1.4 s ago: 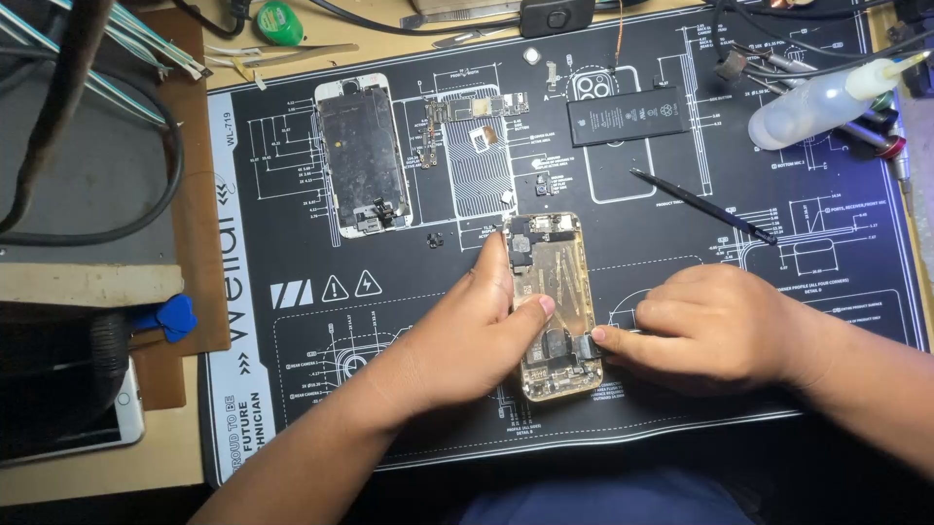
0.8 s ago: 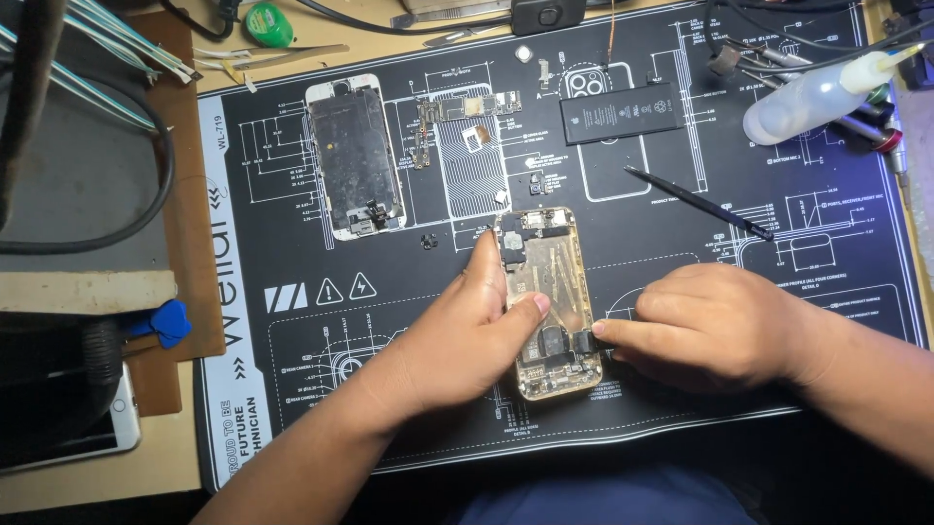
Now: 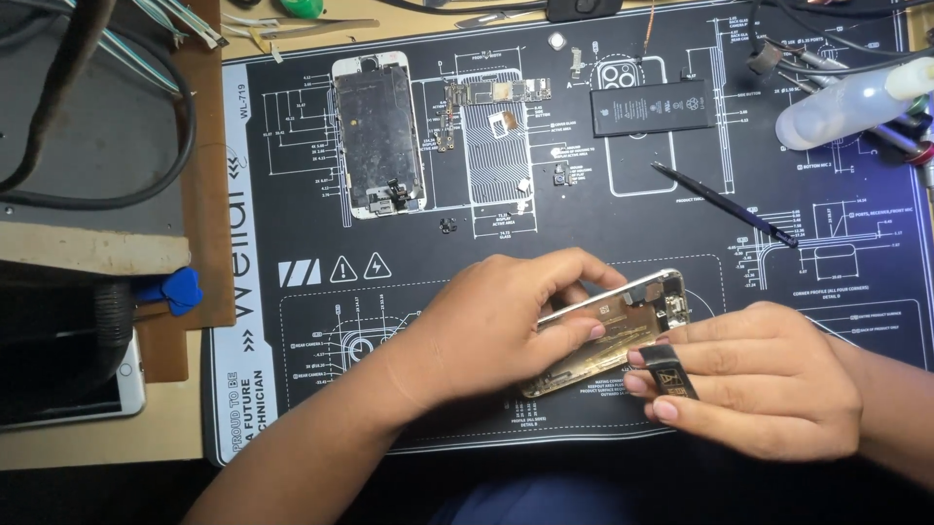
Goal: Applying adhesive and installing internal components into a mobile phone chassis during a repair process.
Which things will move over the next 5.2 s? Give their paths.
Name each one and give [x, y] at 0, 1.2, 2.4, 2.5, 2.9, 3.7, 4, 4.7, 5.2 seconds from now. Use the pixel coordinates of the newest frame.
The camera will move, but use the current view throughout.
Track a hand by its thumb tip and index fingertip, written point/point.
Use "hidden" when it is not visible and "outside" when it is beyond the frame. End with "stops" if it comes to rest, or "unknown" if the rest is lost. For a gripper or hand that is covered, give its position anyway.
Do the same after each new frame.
flat black pry tool with metal tip: [673, 382] [575, 373] [579, 372] stops
left hand: [589, 323]/[618, 290] [533, 394]/[585, 256] [541, 343]/[529, 340] [545, 341]/[529, 338] [547, 338]/[529, 340] [545, 348]/[532, 343] [551, 335]/[530, 339] [552, 338]/[538, 328] [548, 347]/[529, 344]
right hand: [663, 404]/[662, 399] [611, 391]/[580, 383] [606, 388]/[578, 372] [610, 387]/[578, 371] [613, 388]/[577, 370] [601, 386]/[581, 368] [608, 386]/[580, 367] [600, 360]/[589, 355] [593, 359]/[586, 353]

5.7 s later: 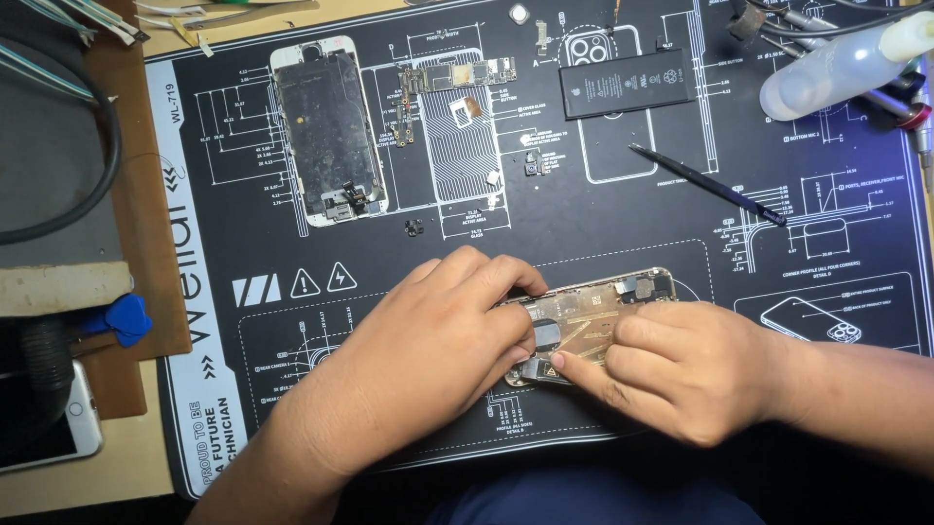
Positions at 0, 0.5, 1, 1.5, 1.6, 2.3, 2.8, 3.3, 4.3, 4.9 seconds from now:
right hand: [585, 369]/[562, 355] [593, 370]/[562, 351] [594, 366]/[562, 350] [595, 368]/[562, 348] [595, 364]/[562, 347] [601, 369]/[566, 347] [605, 369]/[567, 348] [603, 362]/[563, 348] [586, 389]/[563, 344] [587, 384]/[565, 343]

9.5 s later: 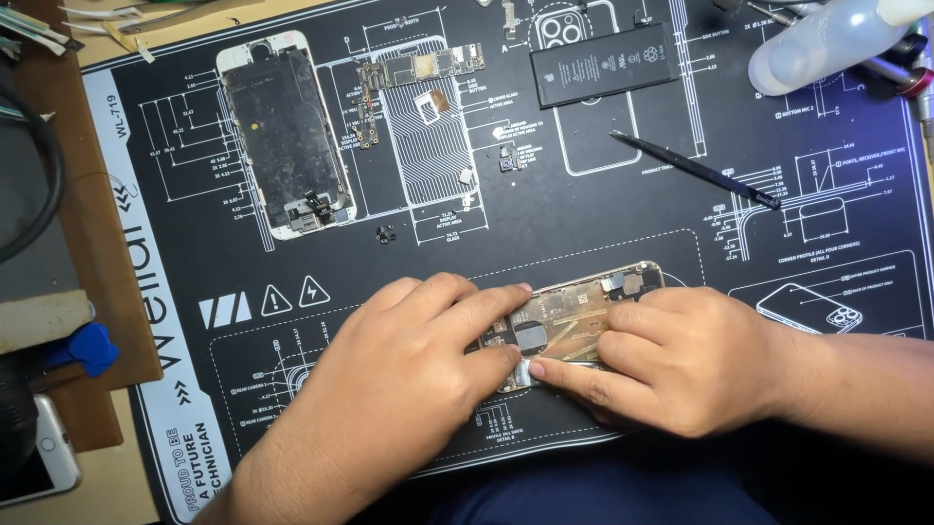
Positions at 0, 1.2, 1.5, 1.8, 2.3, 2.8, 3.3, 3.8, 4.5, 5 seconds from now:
flat black pry tool with metal tip: [562, 379] [565, 373] [564, 372] [564, 371] [565, 370] [565, 370] [564, 368] [566, 369] [593, 379] [619, 224]
left hand: [489, 358]/[499, 360] [507, 345]/[490, 355] [502, 346]/[488, 354] [508, 349]/[492, 353] [509, 346]/[491, 355] [507, 344]/[495, 348] [532, 368]/[491, 360] [492, 342]/[493, 366] [509, 334]/[505, 352] [512, 329]/[505, 348]
right hand: [568, 375]/[533, 361] [568, 387]/[549, 347] [569, 389]/[551, 342] [572, 386]/[550, 342] [571, 386]/[552, 347] [571, 382]/[553, 341] [573, 384]/[552, 341] [572, 383]/[548, 341] [610, 393]/[583, 341] [616, 241]/[622, 195]

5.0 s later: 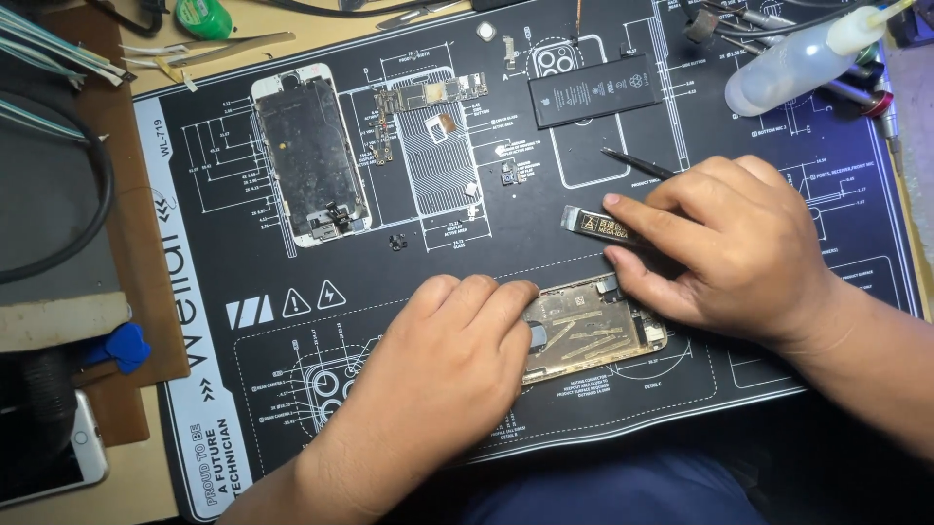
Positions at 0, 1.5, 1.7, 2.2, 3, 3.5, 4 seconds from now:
left hand: [513, 323]/[506, 342] [510, 343]/[504, 358] [515, 338]/[507, 352] [514, 340]/[519, 323] [523, 343]/[501, 339] [520, 342]/[503, 334] [529, 360]/[511, 336]
right hand: [608, 245]/[612, 203] [572, 349]/[556, 292] [575, 356]/[556, 289] [578, 383]/[544, 282] stops

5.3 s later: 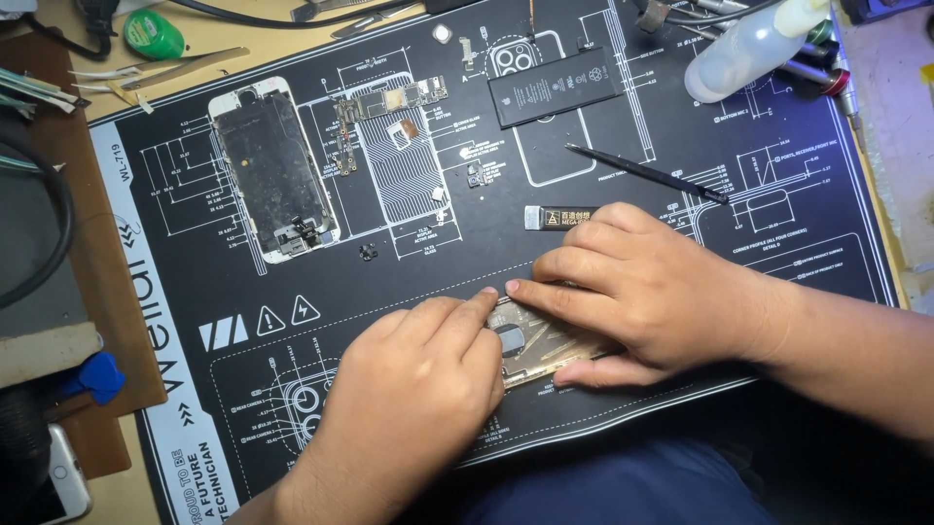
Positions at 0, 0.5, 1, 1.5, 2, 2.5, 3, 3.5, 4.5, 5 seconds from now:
left hand: [493, 340]/[477, 350] [491, 332]/[480, 336] [490, 338]/[477, 337] [487, 340]/[469, 341] [485, 341]/[474, 342] [480, 365]/[474, 328] [505, 363]/[470, 338] [505, 355]/[475, 336] [504, 340]/[485, 329] [489, 342]/[471, 333]

